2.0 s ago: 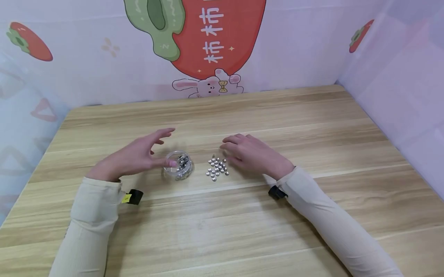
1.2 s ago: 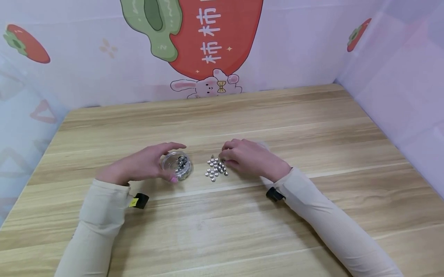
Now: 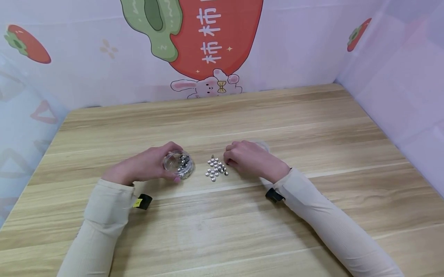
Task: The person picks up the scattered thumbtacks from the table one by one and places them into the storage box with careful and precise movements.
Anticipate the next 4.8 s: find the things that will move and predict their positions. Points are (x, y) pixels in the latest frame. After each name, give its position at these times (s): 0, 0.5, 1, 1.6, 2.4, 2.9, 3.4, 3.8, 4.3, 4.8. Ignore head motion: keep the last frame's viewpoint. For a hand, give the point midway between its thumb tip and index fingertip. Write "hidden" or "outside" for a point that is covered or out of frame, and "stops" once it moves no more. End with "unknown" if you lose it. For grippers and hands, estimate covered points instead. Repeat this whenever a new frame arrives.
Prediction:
clear round storage box: (178, 165) (184, 164) (183, 165) (184, 164) (183, 165) (182, 165) (184, 165) (183, 163) (185, 167) (189, 168)
silver thumbtack: (227, 162) (227, 161) (221, 159) (202, 158) (181, 155) hidden hidden hidden hidden hidden
left hand: (177, 167) (182, 166) (183, 167) (184, 166) (182, 168) (184, 165) (183, 167) (182, 165) (184, 168) (188, 170)
right hand: (225, 165) (225, 161) (220, 161) (200, 160) (180, 157) (175, 156) (180, 146) (188, 143) (203, 152) (211, 158)

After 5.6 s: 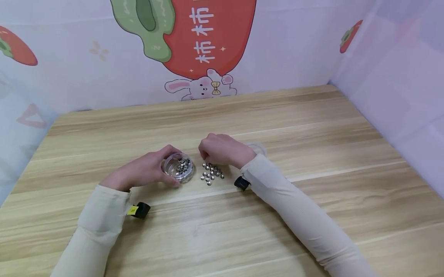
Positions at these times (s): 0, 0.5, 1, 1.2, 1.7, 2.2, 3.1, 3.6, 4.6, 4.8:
silver thumbtack: (205, 160) (205, 158) (196, 153) (190, 152) (172, 158) hidden hidden hidden hidden hidden
right hand: (204, 160) (205, 158) (199, 153) (188, 153) (169, 158) (161, 158) (182, 146) (196, 143) (211, 161) (212, 161)

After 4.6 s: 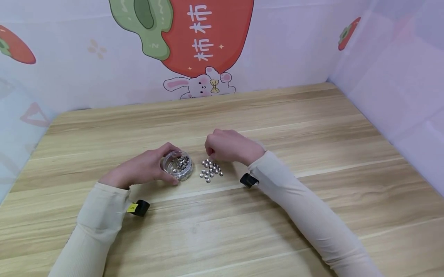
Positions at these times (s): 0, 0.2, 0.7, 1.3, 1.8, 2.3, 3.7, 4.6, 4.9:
silver thumbtack: (209, 158) (209, 158) (208, 158) (208, 155) (203, 149) (183, 153) hidden hidden hidden
right hand: (210, 158) (210, 158) (210, 159) (210, 154) (203, 150) (181, 155) (174, 149) (198, 155) (203, 160)

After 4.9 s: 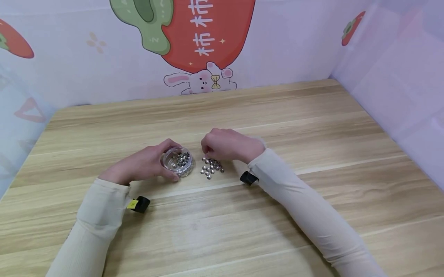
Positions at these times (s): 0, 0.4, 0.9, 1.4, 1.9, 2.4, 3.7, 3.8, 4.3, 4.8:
silver thumbtack: (207, 156) (206, 156) (205, 154) (202, 144) (188, 147) (173, 153) hidden hidden hidden hidden
right hand: (203, 157) (206, 156) (204, 152) (204, 144) (185, 147) (170, 154) (182, 141) (186, 140) (195, 150) (198, 159)

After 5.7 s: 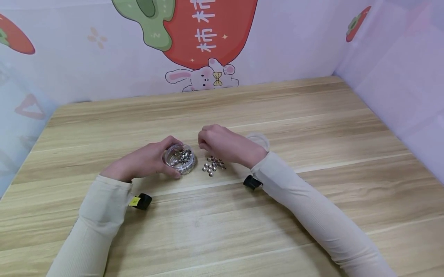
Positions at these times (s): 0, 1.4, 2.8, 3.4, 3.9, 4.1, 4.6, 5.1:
right hand: (197, 147) (158, 149) (199, 137) (203, 144) (209, 153) (212, 156) (215, 159) (218, 158)

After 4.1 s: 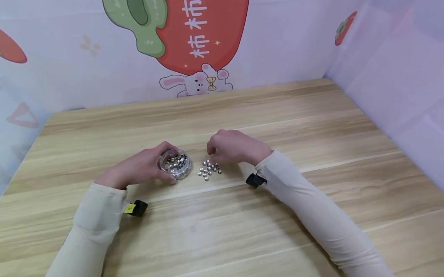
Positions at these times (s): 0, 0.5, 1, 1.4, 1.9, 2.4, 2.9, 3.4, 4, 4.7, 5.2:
silver thumbtack: (210, 160) (211, 159) (211, 160) (210, 157) (207, 151) (196, 149) (186, 152) (177, 156) (174, 157) hidden hidden
right hand: (207, 160) (210, 162) (212, 161) (213, 157) (207, 150) (196, 151) (183, 154) (177, 159) (170, 159) (161, 158) (168, 160)

